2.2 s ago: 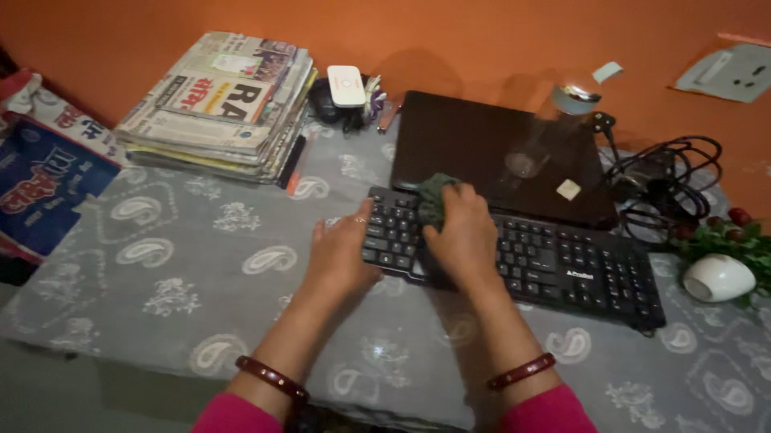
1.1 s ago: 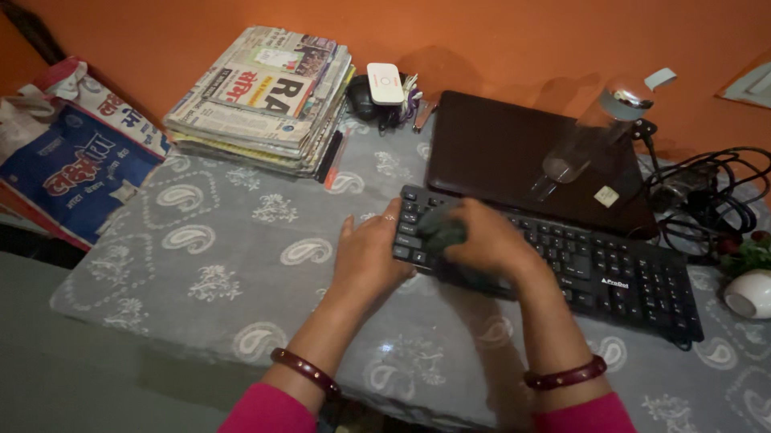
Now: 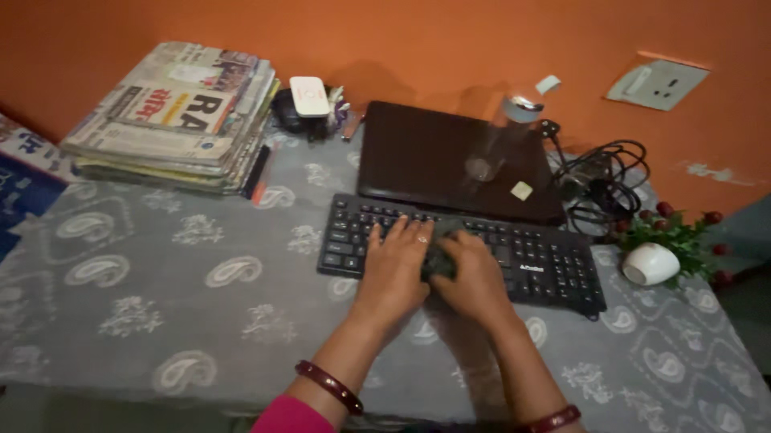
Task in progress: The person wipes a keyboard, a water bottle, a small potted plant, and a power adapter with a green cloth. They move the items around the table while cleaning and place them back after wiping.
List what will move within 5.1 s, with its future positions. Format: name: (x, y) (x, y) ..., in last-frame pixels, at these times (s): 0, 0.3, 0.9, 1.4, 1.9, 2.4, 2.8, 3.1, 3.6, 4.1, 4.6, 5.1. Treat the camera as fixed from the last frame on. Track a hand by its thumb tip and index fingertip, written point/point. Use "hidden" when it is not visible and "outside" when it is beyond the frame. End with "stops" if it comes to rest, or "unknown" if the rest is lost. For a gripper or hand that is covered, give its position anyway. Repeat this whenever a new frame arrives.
green cloth: (442, 253) (525, 225) (506, 225) (502, 237) (547, 257) (509, 229) (505, 262) (530, 258) (477, 257) (486, 231) (442, 275) (442, 234)
left hand: (423, 284)/(429, 220) (433, 288)/(426, 219) (460, 289)/(453, 211) (468, 288)/(470, 211) (470, 294)/(467, 211) (471, 290)/(468, 211) (468, 292)/(461, 208) (470, 291)/(463, 210) (464, 290)/(452, 209) (442, 287)/(426, 203) (431, 280)/(416, 205) (389, 287)/(364, 200)
right hand: (437, 278)/(440, 242) (517, 246)/(529, 221) (517, 248)/(517, 219) (506, 265)/(511, 233) (553, 269)/(555, 246) (511, 242)/(526, 212) (512, 266)/(519, 253) (533, 258)/(534, 247) (484, 263)/(493, 245) (491, 238)/(503, 211) (445, 279)/(441, 261) (446, 239)/(460, 213)

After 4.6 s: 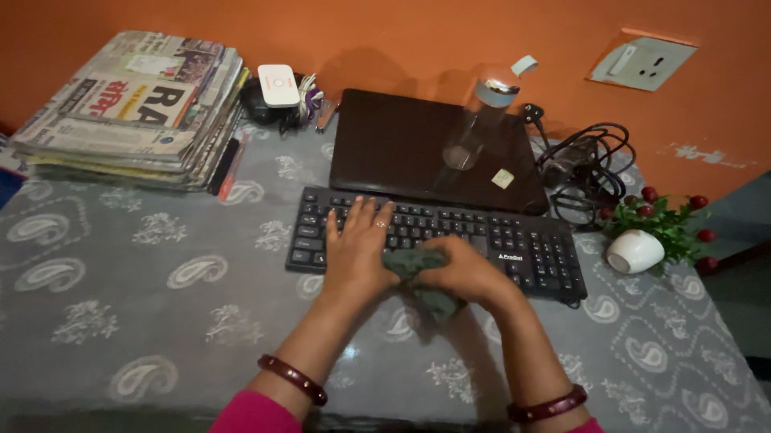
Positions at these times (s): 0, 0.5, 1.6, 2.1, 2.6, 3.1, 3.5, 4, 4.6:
green cloth: (419, 272) (418, 229) (324, 254) (323, 239) (516, 197) (564, 209) (483, 203) (320, 248) (335, 214)
clear water bottle with orange lid: (477, 121) (477, 121) (477, 121) (477, 121) (477, 121) (480, 112) (434, 200) (313, 213) (339, 239)
left hand: (406, 278)/(388, 200) (363, 286)/(334, 196) (312, 254)/(304, 185) (321, 262)/(300, 191) (402, 229)/(374, 157) (510, 114)/(455, 62) (428, 147)/(419, 130) (291, 186)/(291, 169) (304, 203)/(340, 189)
right hand: (422, 276)/(418, 257) (422, 235)/(436, 207) (322, 266)/(311, 245) (336, 251)/(319, 228) (514, 208)/(532, 182) (561, 219)/(592, 186) (487, 236)/(485, 192) (335, 282)/(324, 255) (352, 207)/(352, 176)

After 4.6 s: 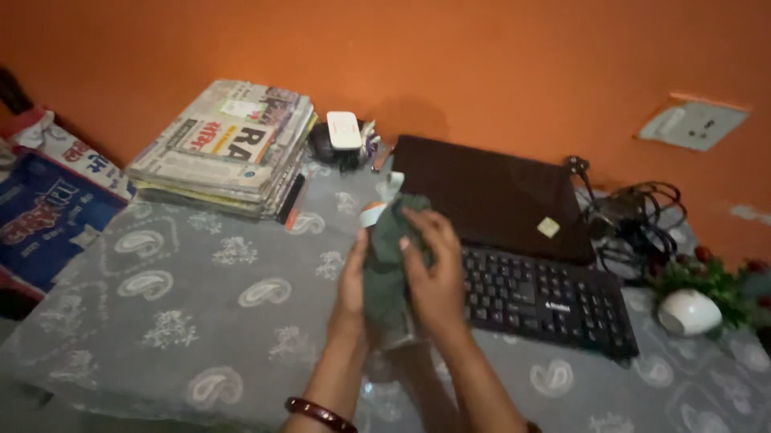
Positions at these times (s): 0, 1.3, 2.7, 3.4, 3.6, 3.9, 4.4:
green cloth: (392, 253) (378, 293) (411, 281) (434, 284) (440, 277) (427, 262) (388, 259)
clear water bottle with orange lid: (387, 274) (368, 258) (405, 255) (357, 239) (393, 264) (403, 266) (389, 258)
left hand: (360, 239)/(392, 228) (342, 223)/(360, 216) (411, 246)/(412, 227) (323, 225)/(344, 218) (379, 229)/(393, 232) (385, 236)/(396, 224) (366, 233)/(377, 217)
right hand: (407, 247)/(409, 219) (380, 304)/(386, 259) (432, 258)/(434, 226) (465, 251)/(439, 247) (475, 247)/(452, 237) (441, 247)/(441, 224) (391, 275)/(384, 245)

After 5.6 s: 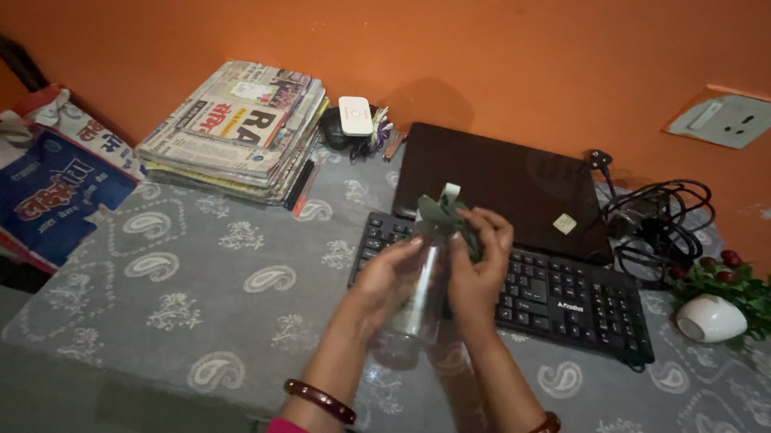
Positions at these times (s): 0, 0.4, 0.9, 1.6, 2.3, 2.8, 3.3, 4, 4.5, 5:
green cloth: (448, 224) (376, 272) (442, 233) (396, 285) (368, 283) (464, 252) (424, 247) (408, 263) (363, 197) (349, 153)
clear water bottle with orange lid: (425, 272) (360, 232) (427, 269) (330, 233) (329, 234) (364, 231) (413, 265) (383, 235) (350, 176) (345, 133)
left hand: (415, 242)/(433, 242) (353, 215)/(363, 217) (412, 239)/(432, 233) (311, 210)/(320, 212) (305, 215)/(322, 219) (373, 221)/(344, 194) (421, 278)/(420, 218) (376, 245)/(357, 186) (332, 223)/(278, 174) (333, 226)/(282, 191)
right hand: (453, 239)/(458, 219) (394, 282)/(391, 266) (451, 237)/(455, 227) (404, 265)/(405, 253) (378, 285)/(386, 274) (475, 238)/(487, 232) (452, 251)/(452, 229) (393, 260)/(419, 241) (352, 175)/(361, 131) (325, 125)/(355, 113)

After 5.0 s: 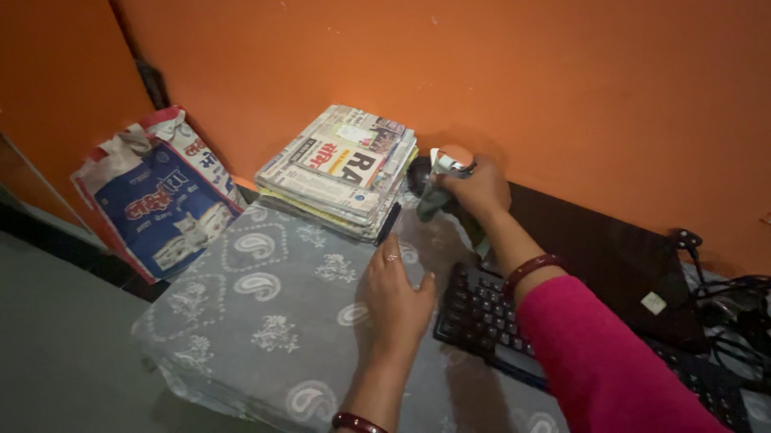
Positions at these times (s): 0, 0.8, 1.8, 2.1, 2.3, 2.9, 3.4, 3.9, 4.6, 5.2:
green cloth: (448, 207) (552, 332) (647, 329) (565, 335) (614, 356) (695, 417) outside outside (575, 389) (665, 329)
small plant with red berries in white pot: outside outside outside outside outside outside outside outside (565, 304) (520, 324)
left hand: (432, 275)/(392, 235) (488, 315)/(470, 280) (502, 326)/(484, 282) (542, 335)/(543, 284) (605, 374)/(602, 316) (633, 378)/(629, 347) (655, 398)/(657, 369) (664, 407)/(667, 382) (548, 372)/(546, 318) (504, 335)/(509, 313)
right hand: (433, 180)/(459, 171) (549, 347)/(568, 328) (631, 376)/(624, 345) (581, 352)/(581, 313) (637, 343)/(659, 310) (710, 383)/(719, 401) outside outside (562, 361)/(582, 349) (725, 317)/(729, 305)

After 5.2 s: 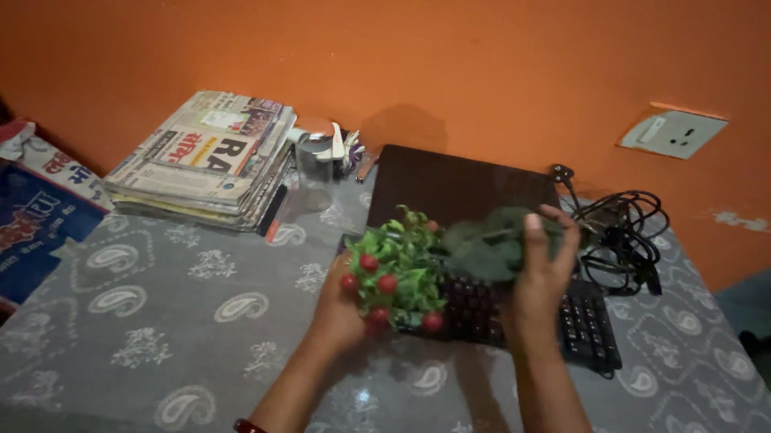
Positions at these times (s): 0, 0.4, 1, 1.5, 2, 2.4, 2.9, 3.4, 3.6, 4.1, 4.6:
green cloth: (496, 245) (331, 334) (329, 364) (387, 306) (457, 273) (498, 267) (491, 274) (457, 282) (481, 257) (474, 276) (462, 312)
small plant with red berries in white pot: (393, 274) (369, 257) (389, 259) (397, 256) (396, 269) (400, 266) (406, 270) (390, 268) (390, 270) (377, 260) (349, 243)
left hand: (377, 288)/(385, 267) (336, 257)/(377, 230) (384, 260)/(397, 233) (375, 255)/(406, 233) (396, 294)/(402, 275) (387, 306)/(387, 263) (376, 296)/(381, 269) (375, 305)/(366, 261) (366, 284)/(366, 260) (366, 277)/(385, 254) (354, 275)/(365, 256)
right hand: (533, 222)/(542, 211) (330, 355)/(327, 321) (327, 376)/(324, 348) (375, 309)/(385, 286) (459, 249)/(480, 225) (502, 257)/(510, 234) (486, 262)/(494, 242) (454, 286)/(458, 254) (477, 259)/(487, 237) (471, 264)/(477, 241) (454, 285)/(457, 263)

